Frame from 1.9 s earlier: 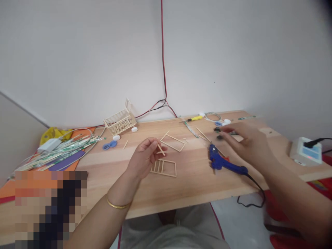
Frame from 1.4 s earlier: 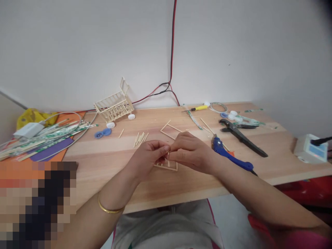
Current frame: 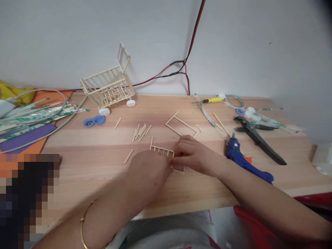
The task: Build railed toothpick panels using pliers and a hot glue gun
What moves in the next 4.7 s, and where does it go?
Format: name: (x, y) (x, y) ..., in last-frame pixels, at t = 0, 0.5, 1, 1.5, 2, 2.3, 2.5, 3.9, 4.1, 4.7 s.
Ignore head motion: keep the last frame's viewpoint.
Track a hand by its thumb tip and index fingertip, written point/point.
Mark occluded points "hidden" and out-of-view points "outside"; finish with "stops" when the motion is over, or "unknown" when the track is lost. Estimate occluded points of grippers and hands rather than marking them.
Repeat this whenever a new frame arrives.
black cutting pliers: (258, 138) (258, 138) (258, 138) (258, 138) (258, 138) (258, 138) (257, 135) (221, 161) (228, 115) (178, 134)
short wooden stick: (171, 162) (171, 155) (146, 125) (140, 121) (145, 123) (152, 124) (146, 125) (220, 160) (166, 123) (155, 130)
railed toothpick panel: (167, 159) (173, 160) (170, 163) (168, 153) (171, 149) stops
left hand: (169, 165)/(164, 172) (176, 163)/(171, 166) (149, 128)/(145, 139) (142, 125)/(142, 135) (149, 127)/(150, 129) (153, 129)/(155, 127) (149, 127)/(150, 134) (229, 166)/(220, 169) (174, 126)/(178, 127) (161, 130)/(168, 130)
right hand: (176, 163)/(172, 167) (178, 158)/(172, 158) (186, 181)/(187, 171) (177, 156)/(181, 158) (192, 151)/(192, 145) (266, 139)/(265, 138) (269, 147)/(271, 139) (233, 235)/(188, 176) (208, 157)/(201, 122) (191, 150)/(185, 124)

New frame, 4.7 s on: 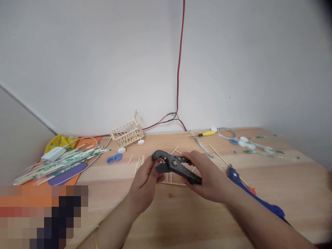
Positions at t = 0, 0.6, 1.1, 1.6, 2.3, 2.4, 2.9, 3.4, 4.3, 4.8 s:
black cutting pliers: (176, 166) (176, 167) (175, 167) (176, 167) (175, 166) (174, 165) (185, 153) (176, 165) (229, 152) (253, 160)
short wooden stick: (157, 163) (159, 163) (159, 164) (159, 164) (159, 164) (159, 164) (158, 162) (158, 165) (161, 168) (164, 170)
right hand: (188, 179)/(178, 158) (192, 177)/(178, 158) (192, 175)/(178, 156) (191, 176)/(179, 161) (185, 174)/(191, 172) (185, 174)/(190, 171) (188, 167)/(193, 163) (186, 174)/(191, 171) (232, 163)/(242, 159) (252, 168)/(261, 154)

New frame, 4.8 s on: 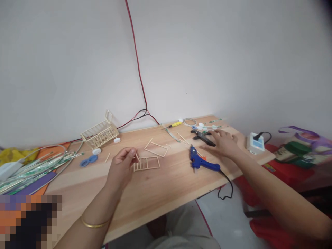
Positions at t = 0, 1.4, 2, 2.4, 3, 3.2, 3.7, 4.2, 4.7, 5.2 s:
black cutting pliers: (204, 138) (205, 141) (205, 141) (205, 141) (205, 141) (204, 137) (214, 120) (166, 152) (156, 138) (149, 154)
short wooden stick: (136, 156) (148, 162) (150, 162) (149, 162) (150, 163) (146, 158) (135, 152) (153, 152) (131, 149) (130, 152)
left hand: (137, 150)/(137, 153) (144, 178)/(149, 177) (148, 183)/(152, 175) (150, 183)/(153, 173) (151, 166)/(154, 164) (146, 160)/(149, 160) (136, 151)/(140, 152) (156, 154)/(158, 161) (130, 148)/(136, 147) (132, 151)/(138, 152)
right hand: (202, 144)/(208, 133) (150, 164)/(149, 166) (152, 163)/(149, 166) (152, 164)/(150, 167) (165, 158)/(160, 155) (204, 142)/(206, 136) (220, 130)/(219, 134) (173, 181)/(161, 160) (158, 157)/(149, 139) (163, 161)/(149, 146)

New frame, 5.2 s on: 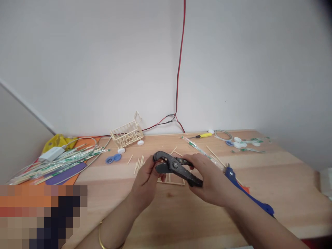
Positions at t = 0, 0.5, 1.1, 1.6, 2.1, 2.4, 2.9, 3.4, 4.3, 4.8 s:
black cutting pliers: (177, 167) (176, 168) (176, 167) (238, 153) (249, 162) stops
short wooden stick: (159, 163) (160, 163) (160, 164) (160, 161) (171, 171) (176, 186) (180, 175) (173, 174) stops
left hand: (161, 163)/(166, 164) (161, 162)/(165, 167) (161, 162)/(166, 166) (161, 160)/(165, 156) (170, 164)/(168, 165) (177, 173)/(174, 181) (165, 169)/(169, 165) (169, 184)/(171, 171) (173, 185)/(174, 173) (173, 184)/(174, 173)
right hand: (194, 182)/(180, 160) (193, 177)/(179, 161) (188, 176)/(189, 175) (239, 164)/(247, 164) (237, 162)/(232, 159) (180, 185)/(174, 185) (179, 175)/(185, 175) (175, 175)/(176, 177) (175, 178)/(174, 179) (175, 177)/(172, 179)

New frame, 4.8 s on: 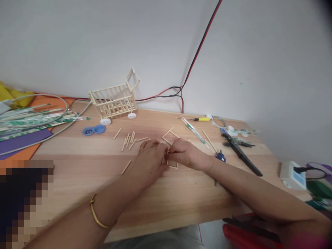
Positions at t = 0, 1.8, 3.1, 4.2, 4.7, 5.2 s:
black cutting pliers: (240, 151) (274, 146) (191, 168) (188, 164) (241, 148) (243, 155)
short wooden stick: (168, 158) (188, 172) (184, 170) (186, 170) (176, 161) (183, 170)
railed toothpick panel: (163, 158) hidden (171, 167) stops
left hand: (165, 165)/(169, 154) (197, 175)/(197, 179) (187, 169)/(187, 175) (186, 169)/(185, 176) (182, 164)/(183, 158) (184, 159)/(181, 163)
right hand: (170, 159)/(166, 160) (273, 190)/(263, 192) (213, 195)/(203, 168) (216, 186)/(211, 182) (243, 160)/(247, 155) unknown

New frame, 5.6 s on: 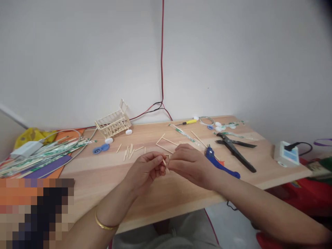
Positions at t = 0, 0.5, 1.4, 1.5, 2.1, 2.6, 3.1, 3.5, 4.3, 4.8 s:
short wooden stick: (166, 166) (165, 158) (160, 158) (159, 158) (161, 158) (161, 159) (161, 159) (161, 160) (161, 163) (161, 163)
left hand: (165, 158)/(166, 159) (152, 157)/(156, 154) (159, 165)/(161, 155) (158, 165)/(161, 155) (158, 164)/(160, 166) (158, 165)/(160, 167) (159, 168)/(161, 170) (160, 168)/(159, 171) (158, 157)/(154, 159) (147, 155)/(148, 155)
right hand: (173, 166)/(169, 171) (168, 158)/(164, 162) (162, 162)/(161, 164) (162, 162)/(161, 164) (162, 162)/(162, 164) (162, 163)/(162, 166) (162, 164)/(161, 167) (164, 159)/(162, 160) (163, 159)/(160, 160) (163, 161)/(158, 162)

